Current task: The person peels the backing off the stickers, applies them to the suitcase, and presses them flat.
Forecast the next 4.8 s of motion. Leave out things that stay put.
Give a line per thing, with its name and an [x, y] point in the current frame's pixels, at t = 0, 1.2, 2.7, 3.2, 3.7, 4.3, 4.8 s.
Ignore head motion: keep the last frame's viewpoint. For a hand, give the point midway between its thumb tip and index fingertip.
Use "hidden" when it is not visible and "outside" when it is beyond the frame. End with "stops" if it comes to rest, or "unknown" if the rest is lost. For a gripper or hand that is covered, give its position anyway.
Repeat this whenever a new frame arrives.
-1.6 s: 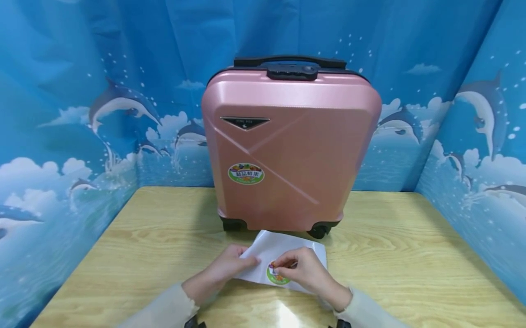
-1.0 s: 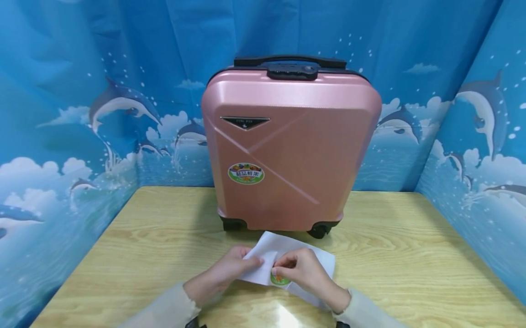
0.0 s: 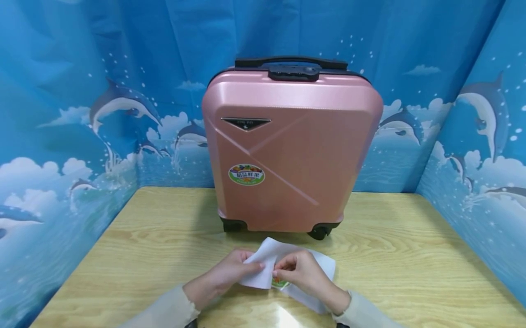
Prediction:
white sticker backing sheet: [288, 268] [285, 268] [274, 251] [273, 251] stops
oval fruit sticker: [279, 279] [278, 275] [284, 265] [289, 265] [293, 264] [298, 262] [298, 260]
left hand: [265, 269] [263, 267] [247, 255] [246, 255] [245, 256] [244, 257] [241, 259]
right hand: [272, 274] [270, 270] [288, 266] [298, 263] [303, 260] [309, 257] [310, 256]

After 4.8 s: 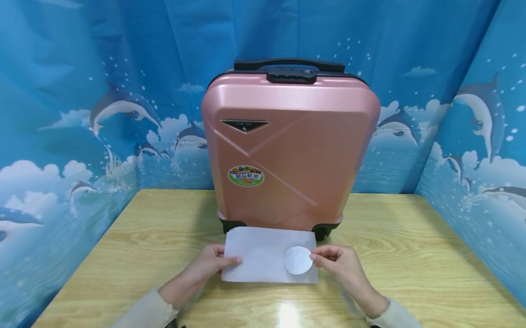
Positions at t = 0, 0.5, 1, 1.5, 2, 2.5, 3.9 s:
oval fruit sticker: [298, 261] [298, 260] [298, 258] [291, 253] [283, 244] [279, 237] [283, 232]
left hand: [241, 260] [236, 259] [222, 249] [236, 243] [264, 246] [279, 244] [274, 238]
right hand: [310, 257] [312, 257] [311, 256] [303, 252] [296, 244] [291, 240] [278, 246]

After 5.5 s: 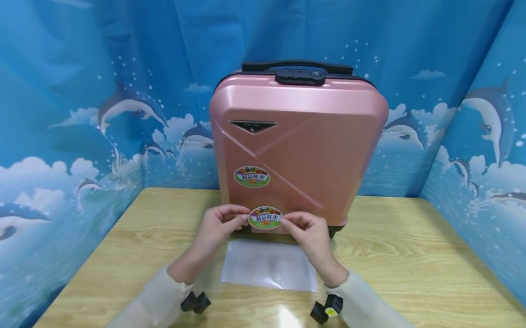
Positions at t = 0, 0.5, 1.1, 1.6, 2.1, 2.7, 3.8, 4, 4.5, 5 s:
oval fruit sticker: [265, 218] [259, 210] [254, 204] [252, 203] stops
left hand: [248, 215] [243, 208] [240, 204] [237, 203] [237, 202] stops
right hand: [280, 221] [275, 213] [266, 210] [265, 208] [264, 206] stops

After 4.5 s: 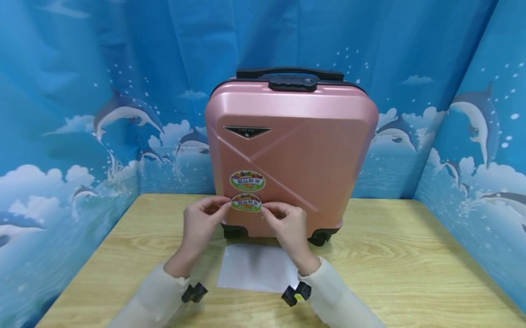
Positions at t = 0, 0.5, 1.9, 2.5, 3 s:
left hand: [230, 201] [231, 202] [231, 205] [240, 206] [252, 204]

